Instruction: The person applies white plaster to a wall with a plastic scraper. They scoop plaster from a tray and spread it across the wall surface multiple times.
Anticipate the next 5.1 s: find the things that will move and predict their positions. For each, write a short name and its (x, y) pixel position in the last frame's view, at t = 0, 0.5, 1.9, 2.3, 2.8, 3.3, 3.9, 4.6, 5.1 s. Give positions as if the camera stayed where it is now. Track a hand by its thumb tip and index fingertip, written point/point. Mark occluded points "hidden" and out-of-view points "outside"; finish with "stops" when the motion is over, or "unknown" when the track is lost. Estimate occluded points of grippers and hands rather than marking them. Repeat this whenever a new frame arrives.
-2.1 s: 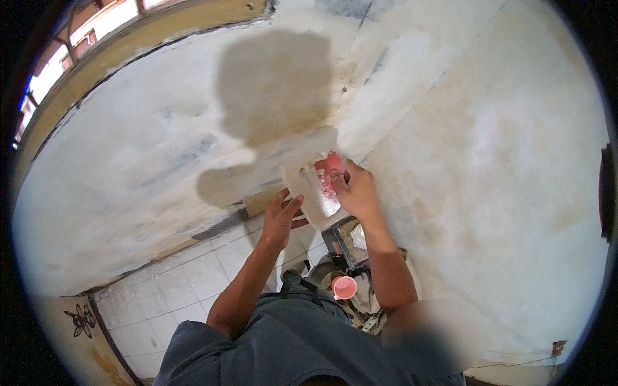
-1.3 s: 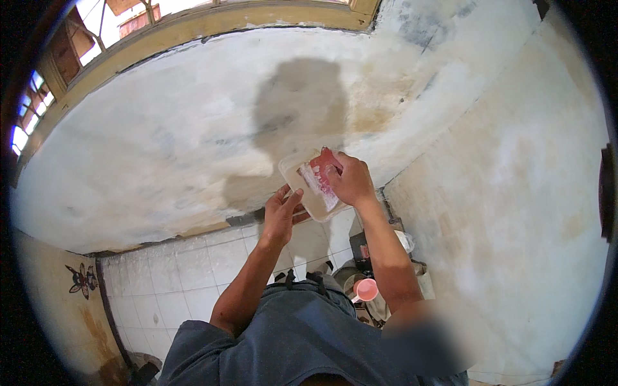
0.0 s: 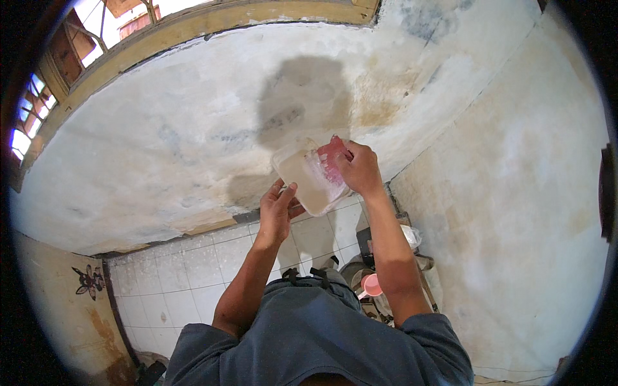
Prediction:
translucent plastic plaster tray: (309, 179) (304, 182) (297, 175) stops
red plastic scraper: (330, 163) (305, 167) (312, 160) (293, 167) (321, 154) (321, 157) (304, 168) (315, 154) (306, 160)
left hand: (293, 185)/(294, 175) (294, 186)/(293, 176) (283, 183)/(283, 174) (283, 185)/(282, 176) (283, 186)/(281, 176) (283, 186)/(282, 176) (282, 185)/(281, 177) (284, 186)/(283, 178) (284, 188)/(286, 180)
right hand: (340, 155)/(341, 144) (312, 162)/(313, 150) (320, 152)/(320, 140) (296, 164)/(300, 153) (330, 147)/(331, 136) (328, 151)/(329, 141) (309, 163)/(312, 155) (322, 151)/(324, 142) (308, 159)/(309, 152)

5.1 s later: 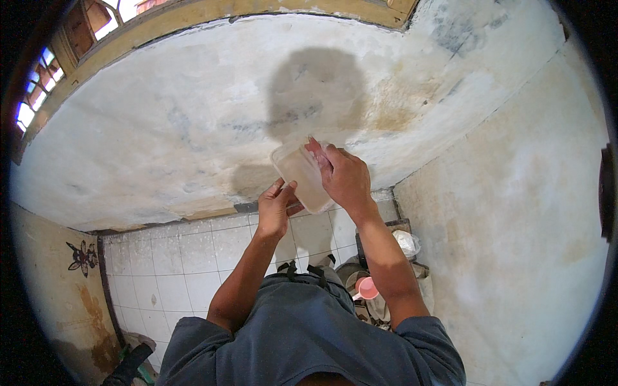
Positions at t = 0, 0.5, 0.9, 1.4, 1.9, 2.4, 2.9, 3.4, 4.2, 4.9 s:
red plastic scraper: (320, 159) (289, 180) (301, 164) (286, 175) (330, 158) (314, 165) (311, 167) (322, 162) (319, 162) (305, 166)
right hand: (322, 158)/(323, 151) (295, 188)/(290, 170) (304, 178)/(302, 156) (292, 184)/(290, 169) (339, 151)/(339, 147) (323, 160)/(325, 154) (323, 156)/(324, 150) (332, 156)/(333, 151) (329, 157)/(331, 152) (314, 164)/(321, 162)

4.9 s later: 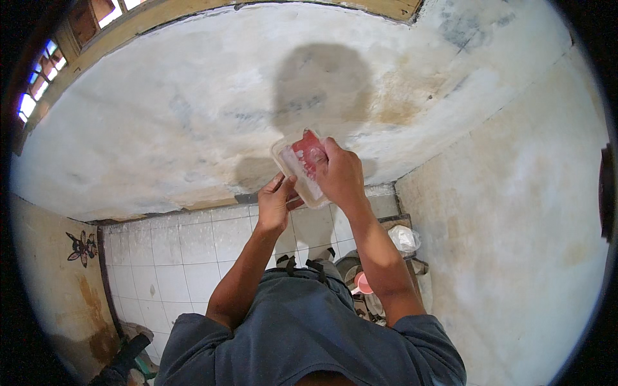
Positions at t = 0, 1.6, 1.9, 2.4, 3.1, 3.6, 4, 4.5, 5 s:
translucent plastic plaster tray: (304, 171) (305, 172) (309, 171) (306, 172) (310, 180) (304, 203) (298, 235) (274, 248) (222, 245)
red plastic scraper: (306, 156) (307, 161) (333, 152) (312, 156) (330, 159) (305, 195) (310, 223) (278, 226) (216, 226)
left hand: (292, 178)/(295, 171) (295, 181)/(298, 174) (294, 179)/(298, 174) (296, 179)/(299, 172) (296, 190)/(298, 183) (293, 214)/(296, 205) (284, 249)/(286, 236) (260, 262)/(262, 247) (213, 258)/(217, 246)
right hand: (316, 154)/(323, 152) (316, 157)/(321, 156) (341, 141)/(344, 141) (322, 152)/(324, 149) (340, 149)/(345, 150) (318, 188)/(323, 186) (320, 219)/(325, 214) (282, 230)/(290, 222) (227, 236)/(223, 225)

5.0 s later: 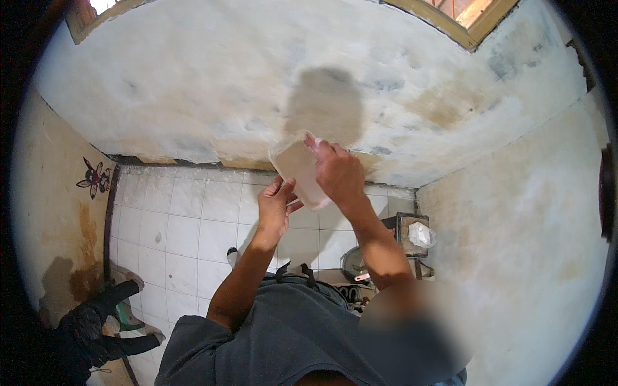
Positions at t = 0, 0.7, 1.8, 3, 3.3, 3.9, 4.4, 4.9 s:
translucent plastic plaster tray: (302, 171) (236, 157) (227, 128) (234, 126) (236, 123) (237, 123) (241, 120) (238, 126)
red plastic scraper: (313, 146) (229, 146) (302, 115) (309, 80) (331, 39) (311, 54) (377, 47) (341, 49)
left hand: (291, 180)/(293, 173) (224, 165)/(229, 160) (208, 135)/(214, 132) (215, 129)/(221, 128) (216, 129)/(221, 126) (218, 129)/(222, 127) (221, 127)/(227, 124) (220, 132)/(225, 130)
right hand: (321, 156)/(319, 147) (226, 156)/(229, 147) (306, 113)/(306, 111) (322, 76)/(314, 78) (340, 39)/(338, 39) (301, 66)/(303, 63) (366, 57)/(369, 61) (334, 54)/(338, 58)

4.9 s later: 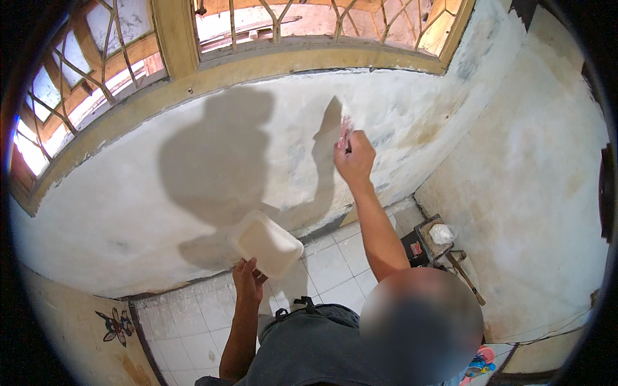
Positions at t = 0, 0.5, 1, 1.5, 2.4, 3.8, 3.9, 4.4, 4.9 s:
translucent plastic plaster tray: (267, 245) (270, 239) (272, 238) (277, 237) (228, 249) (224, 248) (225, 248) (243, 241) (260, 240)
red plastic scraper: (345, 133) (377, 134) (301, 128) (292, 146) (273, 142) (324, 147) (349, 132) (372, 126) (324, 133)
left hand: (253, 260)/(253, 254) (256, 254)/(258, 245) (258, 253)/(260, 244) (262, 253)/(264, 244) (214, 263)/(217, 253) (210, 261)/(214, 251) (210, 261)/(214, 252) (230, 254)/(232, 246) (247, 253)/(247, 244)
right hand: (340, 141)/(347, 145) (372, 144)/(377, 146) (304, 143)/(309, 141) (292, 166)/(288, 162) (274, 165)/(277, 165) (314, 165)/(321, 165) (340, 139)/(346, 141) (367, 138)/(371, 143) (320, 142)/(325, 143)

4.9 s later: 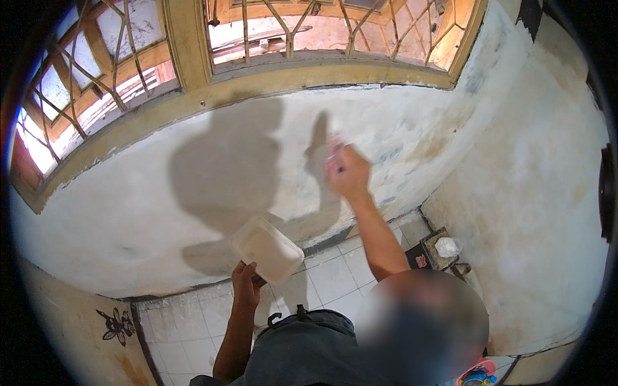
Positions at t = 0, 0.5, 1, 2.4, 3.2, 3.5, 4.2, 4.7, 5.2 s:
translucent plastic plaster tray: (267, 250) (280, 244) (293, 242) (300, 245) (295, 241) (287, 242) (280, 247) (274, 250) (275, 250)
red plastic scraper: (335, 148) (363, 191) (325, 219) (324, 233) (360, 189) (375, 165) (377, 173) (388, 121) (405, 125)
left hand: (254, 263)/(255, 254) (265, 257)/(267, 248) (279, 255)/(281, 247) (284, 255)/(287, 247) (280, 252)/(281, 244) (273, 255)/(275, 247) (267, 260)/(269, 253) (262, 264)/(264, 256) (262, 264)/(264, 255)
right hand: (332, 157)/(336, 158) (362, 209)/(362, 201) (342, 209)/(341, 202) (337, 226)/(334, 221) (374, 196)/(370, 191) (388, 167)/(387, 164) (391, 173)/(390, 165) (401, 128)/(399, 127) (396, 136)/(401, 140)

